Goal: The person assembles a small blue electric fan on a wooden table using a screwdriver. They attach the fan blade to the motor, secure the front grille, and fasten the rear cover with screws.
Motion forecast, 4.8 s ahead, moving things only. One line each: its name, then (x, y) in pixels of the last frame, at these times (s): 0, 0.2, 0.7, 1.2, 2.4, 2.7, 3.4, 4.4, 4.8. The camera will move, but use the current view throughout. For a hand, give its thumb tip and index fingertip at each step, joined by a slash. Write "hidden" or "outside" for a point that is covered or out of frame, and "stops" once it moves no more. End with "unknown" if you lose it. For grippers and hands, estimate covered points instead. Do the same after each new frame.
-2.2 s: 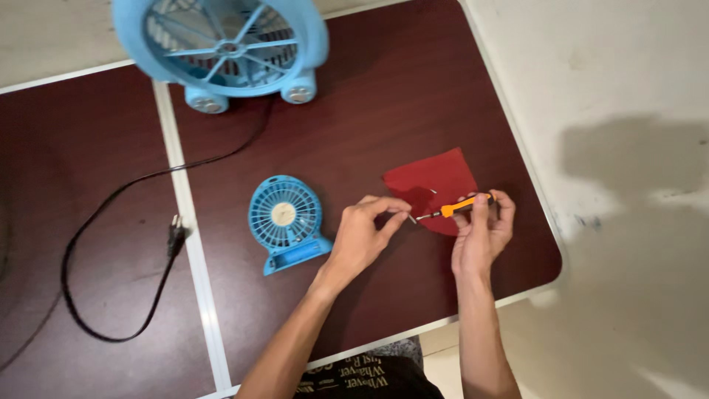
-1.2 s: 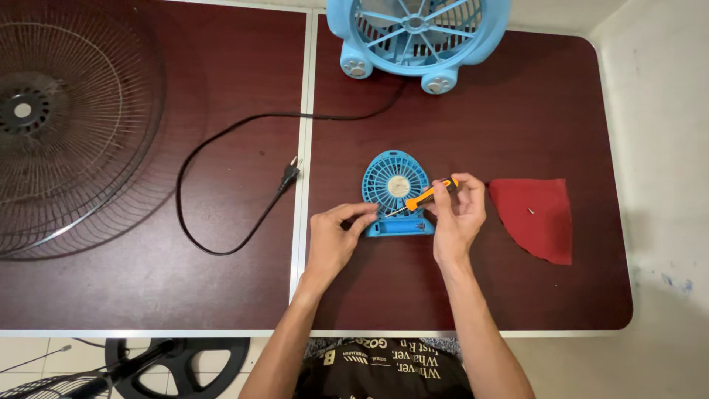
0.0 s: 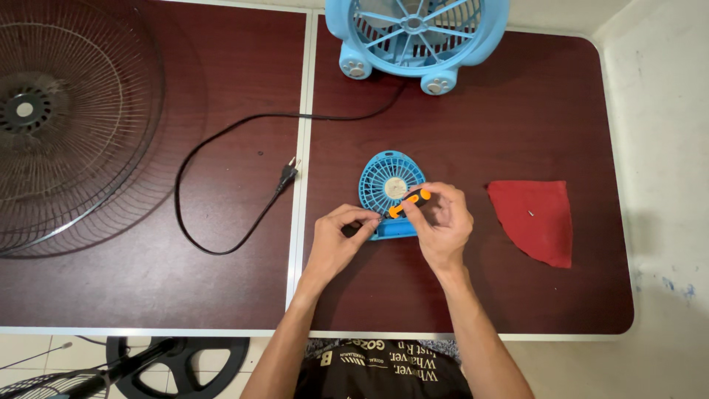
orange and black screwdriver: (405, 204) (393, 210) (390, 211) (388, 209) (392, 211) (386, 208) (388, 208) (390, 212) (391, 216)
right hand: (405, 202)/(425, 184) (389, 215)/(399, 194) (384, 219)/(401, 199) (399, 214)/(399, 195) (378, 220)/(398, 199) (395, 211)/(395, 189) (393, 215)/(399, 192) (394, 221)/(400, 200) (390, 223)/(395, 203)

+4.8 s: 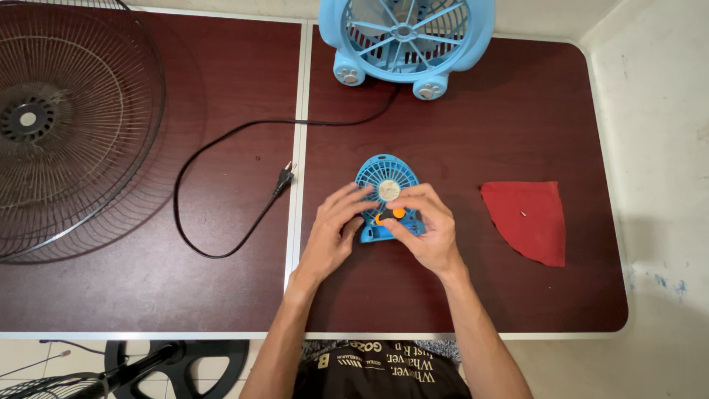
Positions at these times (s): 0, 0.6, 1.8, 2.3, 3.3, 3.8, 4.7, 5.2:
orange and black screwdriver: (388, 216) (403, 215) (420, 204) stops
left hand: (361, 221)/(376, 203) (373, 221)/(367, 197) (383, 223)/(374, 189) stops
right hand: (386, 223)/(391, 203) (414, 219)/(402, 200) (433, 206)/(422, 189) (432, 202)/(426, 189) (414, 197)/(425, 180) (416, 203)/(427, 188) (418, 199)/(417, 184) (411, 194)/(419, 183)

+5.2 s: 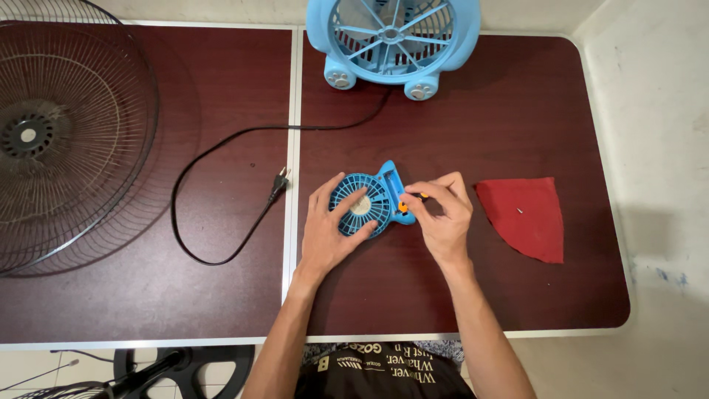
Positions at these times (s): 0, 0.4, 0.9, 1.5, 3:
right hand: (402, 195)/(410, 184) (412, 202)/(413, 187) (422, 202)/(407, 189) (419, 202)/(409, 187) (401, 210)/(415, 200)

